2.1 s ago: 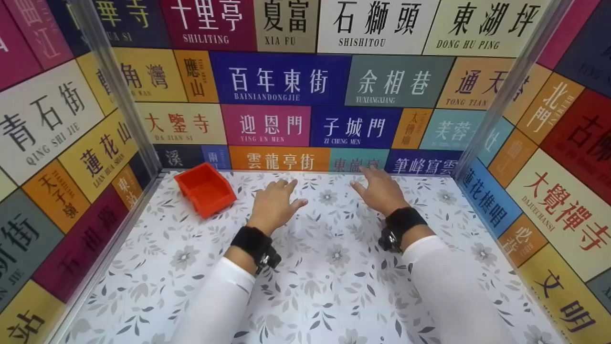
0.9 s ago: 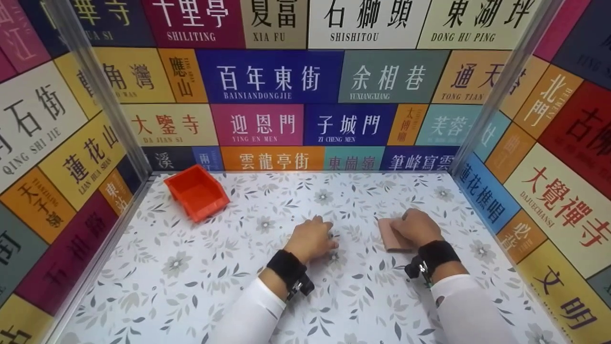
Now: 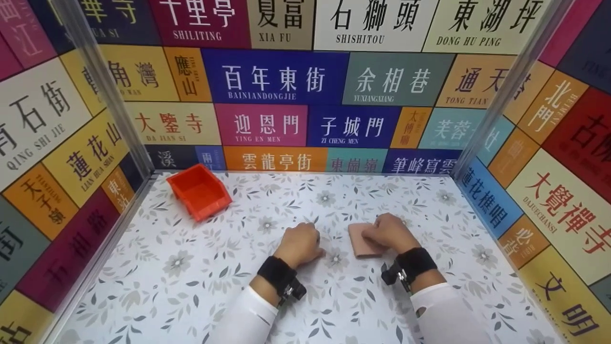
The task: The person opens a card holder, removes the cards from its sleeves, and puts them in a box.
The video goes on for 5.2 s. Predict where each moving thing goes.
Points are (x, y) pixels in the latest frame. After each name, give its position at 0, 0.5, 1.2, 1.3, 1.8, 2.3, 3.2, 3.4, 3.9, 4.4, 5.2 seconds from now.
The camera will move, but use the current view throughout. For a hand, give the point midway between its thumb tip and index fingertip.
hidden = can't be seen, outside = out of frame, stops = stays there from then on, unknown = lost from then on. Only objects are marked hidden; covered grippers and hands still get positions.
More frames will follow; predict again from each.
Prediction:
tan card holder with clear sleeves: (367, 239) (330, 241) (324, 241) (324, 241) (324, 241) (325, 242) (326, 237) (325, 238) (322, 239) (322, 240) (326, 243)
left hand: (327, 247) (324, 236) (324, 241) (325, 244) (323, 243) (324, 245) (327, 237) (331, 229) (326, 225) (308, 224) (308, 233)
right hand: (379, 229) (343, 232) (334, 233) (334, 234) (335, 235) (340, 233) (338, 223) (337, 222) (337, 222) (348, 225) (351, 232)

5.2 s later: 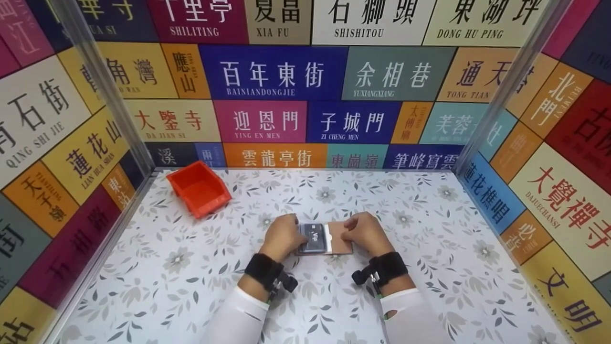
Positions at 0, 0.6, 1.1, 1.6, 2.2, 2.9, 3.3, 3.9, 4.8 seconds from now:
black VIP card: (313, 237) (314, 236) (315, 236) (316, 237) (317, 235) (318, 234) (322, 234) (335, 225) (322, 215)
left hand: (308, 229) (315, 231) (314, 233) (316, 237) (317, 236) (318, 238) (315, 240) (316, 236) (323, 208)
right hand: (350, 228) (352, 215) (336, 223) (336, 227) (331, 225) (330, 225) (331, 224) (345, 217) (332, 209)

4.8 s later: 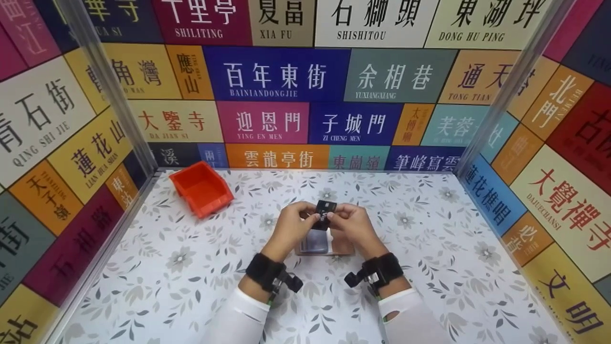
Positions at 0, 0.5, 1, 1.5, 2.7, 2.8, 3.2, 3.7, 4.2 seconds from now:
black VIP card: (324, 215) (323, 215) (320, 211) (313, 207) (223, 186) (220, 187) hidden hidden hidden
left hand: (325, 209) (324, 209) (322, 206) (317, 203) (225, 186) (220, 187) (218, 194) (223, 198) (226, 200)
right hand: (334, 209) (333, 210) (338, 211) (341, 231) (350, 237) stops

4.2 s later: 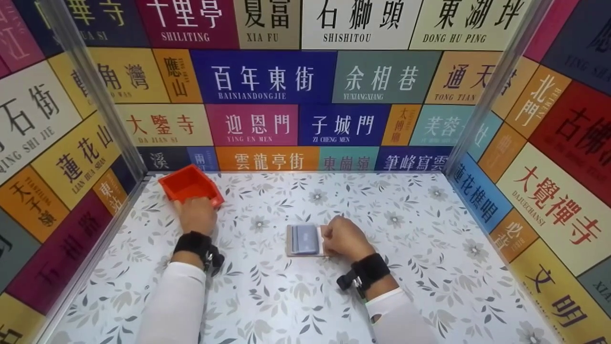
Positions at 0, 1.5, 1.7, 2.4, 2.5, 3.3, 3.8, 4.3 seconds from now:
left hand: (215, 203) (304, 230) (306, 231) (307, 236) (308, 237) (308, 239) stops
right hand: (338, 238) (339, 237) (337, 237) (338, 237) (338, 238) (317, 236) (335, 226) (339, 228)

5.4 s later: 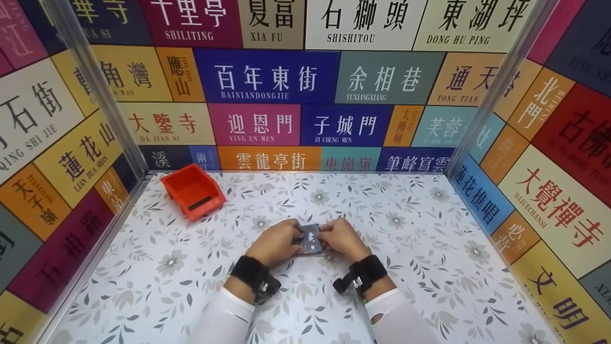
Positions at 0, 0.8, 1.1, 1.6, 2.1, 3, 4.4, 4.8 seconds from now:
black VIP card: (310, 238) (314, 237) (324, 234) (322, 220) (313, 218) (310, 215) (251, 191) hidden
left hand: (309, 241) (309, 242) (309, 243) (308, 221) (314, 209) (311, 211) (250, 191) (217, 189)
right hand: (323, 228) (325, 230) (334, 227) (336, 216) (326, 214) (323, 215) (335, 235) (335, 235)

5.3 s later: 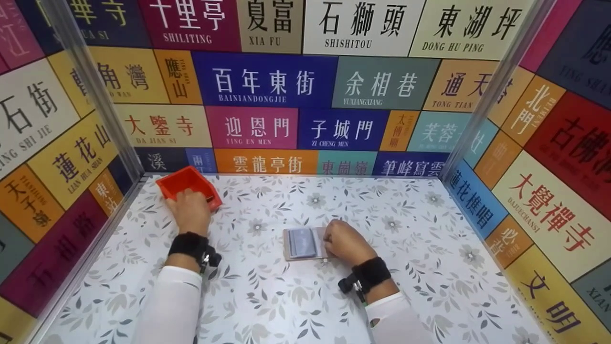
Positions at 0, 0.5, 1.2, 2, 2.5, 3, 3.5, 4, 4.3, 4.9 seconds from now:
left hand: (206, 197) (210, 204) (257, 204) (302, 238) (302, 240) (303, 243) stops
right hand: (332, 238) (331, 238) (332, 238) (331, 238) (331, 238) (331, 238) (311, 238) (318, 239) (326, 231) (339, 235)

